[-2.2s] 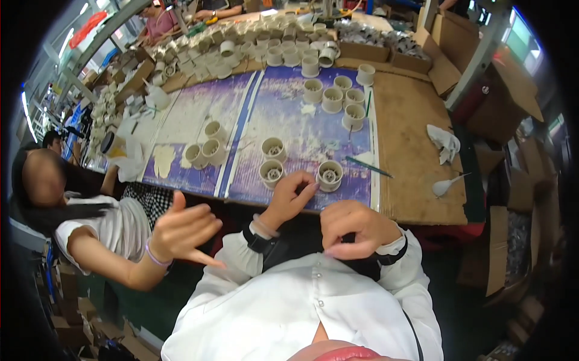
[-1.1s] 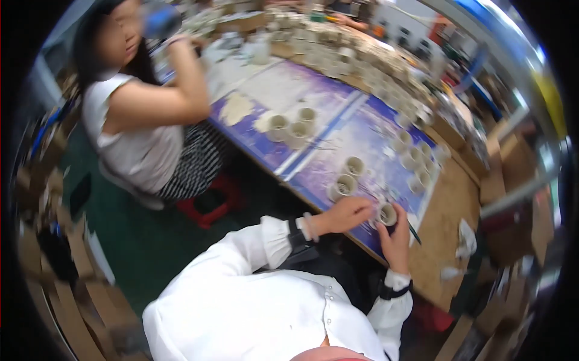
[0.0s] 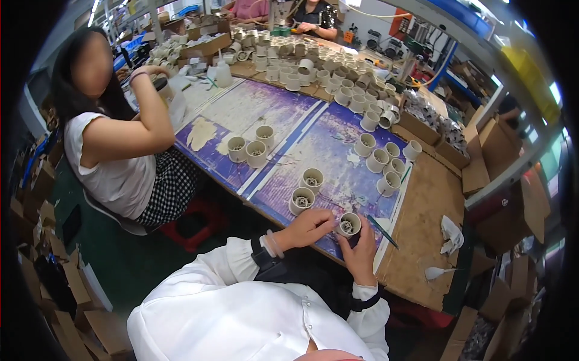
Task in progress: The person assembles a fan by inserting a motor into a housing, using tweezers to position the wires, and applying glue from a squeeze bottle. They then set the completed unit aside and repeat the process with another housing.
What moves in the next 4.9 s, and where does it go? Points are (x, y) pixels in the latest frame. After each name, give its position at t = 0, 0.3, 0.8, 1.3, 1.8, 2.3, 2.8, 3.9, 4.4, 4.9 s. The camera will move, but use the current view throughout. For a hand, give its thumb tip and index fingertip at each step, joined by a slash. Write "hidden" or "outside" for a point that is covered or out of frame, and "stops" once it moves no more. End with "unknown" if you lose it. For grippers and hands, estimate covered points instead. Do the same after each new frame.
cream cylindrical fan housing with motor and wires: (348, 225) (348, 229) (362, 221) (342, 203) (343, 205) (344, 204) (333, 198) (336, 214) stops
left hand: (336, 224)/(326, 227) (332, 226)/(325, 229) (338, 226)/(340, 196) (328, 185)/(352, 191) (325, 180)/(353, 202) (329, 181)/(354, 202) (332, 202)/(339, 183) (339, 240)/(344, 200) stops
right hand: (342, 237)/(361, 215) (339, 237)/(360, 217) (355, 233)/(378, 208) (397, 247)/(422, 227) (355, 223)/(364, 216) (354, 221)/(358, 217) (369, 239)/(383, 237) (344, 235)/(345, 232) (344, 232)/(347, 228) (340, 237)/(340, 232)

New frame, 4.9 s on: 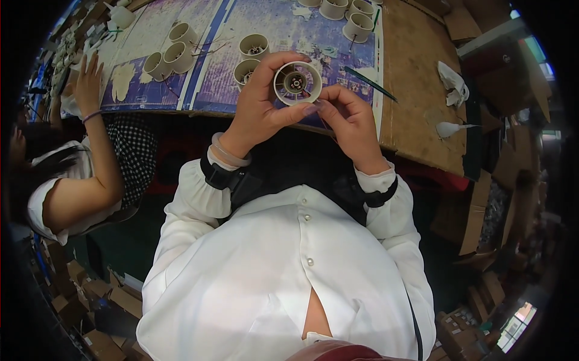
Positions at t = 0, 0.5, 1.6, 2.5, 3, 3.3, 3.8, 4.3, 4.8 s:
cream cylindrical fan housing with motor and wires: (298, 84) (299, 89) (300, 90) (300, 96) (291, 89) (291, 85) (297, 87) (299, 88) (302, 94)
left hand: (311, 110)/(299, 58) (315, 118)/(304, 61) (318, 125)/(304, 64) (321, 126)/(304, 70) (303, 109)/(297, 60) (293, 94)/(297, 55) (297, 76)/(303, 55) (320, 102)/(308, 66) (319, 110)/(306, 74)
right hand: (316, 106)/(314, 100) (321, 108)/(316, 106) (328, 109)/(327, 103) (322, 108)/(327, 104) (320, 109)/(325, 105) (318, 109)/(323, 102) (326, 109)/(326, 105) (333, 116)/(333, 112) (380, 90)/(377, 78)

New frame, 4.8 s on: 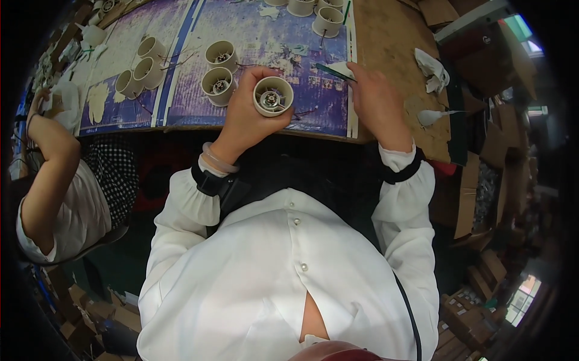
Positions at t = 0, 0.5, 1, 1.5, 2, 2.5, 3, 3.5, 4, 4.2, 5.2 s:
dark green tweezers: (342, 76) (337, 76) (325, 80) (325, 79) (331, 89) (317, 82) (318, 86) (319, 77) stops
right hand: (355, 84)/(350, 72) (354, 87)/(348, 78) (315, 91)/(321, 86) (316, 87)/(318, 79) (315, 90)/(317, 77) (299, 90)/(301, 82) (296, 93)/(299, 84) (301, 86)/(301, 79) (300, 85)/(301, 77) (301, 85)/(303, 77) (297, 89)/(300, 80)

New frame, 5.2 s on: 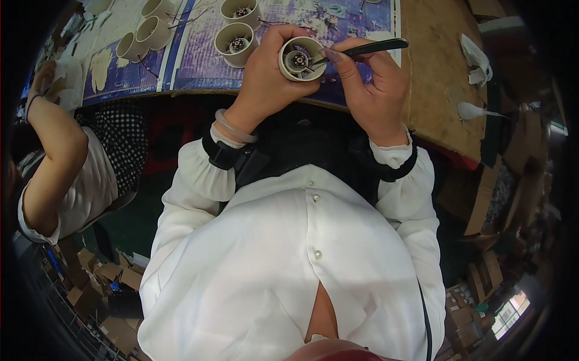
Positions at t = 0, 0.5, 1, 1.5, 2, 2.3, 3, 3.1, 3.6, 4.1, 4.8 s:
cream cylindrical fan housing with motor and wires: (302, 60) (301, 58) (301, 60) (301, 57) (317, 61) (313, 54) (307, 62) (306, 64) (308, 63) (302, 63) (307, 63)
dark green tweezers: (361, 50) (361, 54) (356, 59) (357, 51) (394, 56) (401, 59) stops
left hand: (319, 78)/(303, 37) (318, 76)/(303, 35) (318, 78)/(303, 37) (317, 73)/(301, 35) (327, 84)/(316, 43) (324, 78)/(313, 36) (323, 82)/(311, 43) stops
right hand: (332, 56)/(336, 47) (332, 58)/(336, 48) (330, 60)/(334, 52) (330, 57)/(332, 48) (406, 71)/(408, 68) (388, 80)/(379, 69) outside/(245, 360) outside/(256, 353) (494, 328)/(494, 319) unknown

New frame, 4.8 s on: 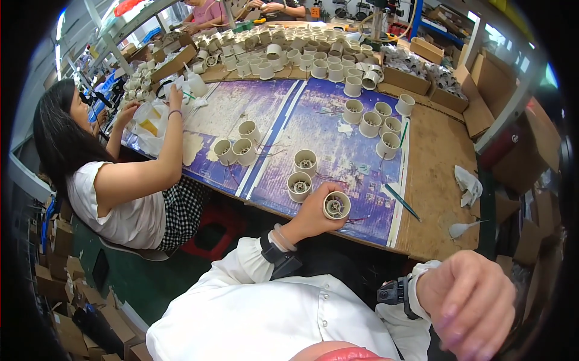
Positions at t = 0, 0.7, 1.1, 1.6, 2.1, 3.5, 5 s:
cream cylindrical fan housing with motor and wires: (337, 206) (336, 205) (338, 205) (339, 204) (335, 206) (339, 192) (331, 198)
left hand: (344, 217)/(340, 193) (345, 217)/(340, 193) (346, 219)/(342, 194) (347, 218)/(343, 193) (343, 219)/(338, 192) (349, 192)/(355, 184) (349, 207)/(336, 178)
right hand: (462, 354)/(466, 352) outside/(295, 352) (318, 350)/(297, 344) (306, 332)/(287, 330) (355, 261)/(352, 259) (356, 219)/(363, 213) (354, 221)/(354, 217)

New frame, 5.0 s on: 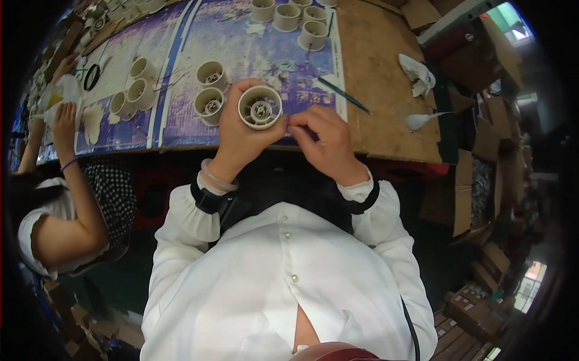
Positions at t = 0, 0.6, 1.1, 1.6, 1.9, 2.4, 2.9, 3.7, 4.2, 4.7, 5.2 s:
cream cylindrical fan housing with motor and wires: (261, 107) (271, 111) (277, 114) (272, 111) (273, 112) (273, 113) (274, 116) (271, 114) (271, 114) (272, 114) (258, 134)
dark green tweezers: (344, 95) (342, 91) (324, 90) (323, 97) (318, 98) (315, 99) (310, 101) (310, 102) (309, 103) (364, 78) (365, 107)
left hand: (287, 112)/(262, 81) (284, 123)/(272, 93) (288, 126)/(276, 94) (286, 124)/(273, 94) (287, 125)/(273, 94) (287, 128)/(274, 95) (286, 126)/(275, 94) (285, 127)/(273, 95) (284, 127)/(272, 95) (285, 127)/(274, 95) (265, 146)/(258, 115)
right hand: (297, 129)/(296, 124) (354, 103)/(350, 92) (318, 99)/(316, 90) (299, 104)/(301, 97) (295, 106)/(296, 101) (291, 108)/(293, 100) (289, 109)/(293, 102) (288, 110)/(289, 102) (288, 111)/(289, 105) (330, 90)/(333, 83) (370, 114)/(372, 109)

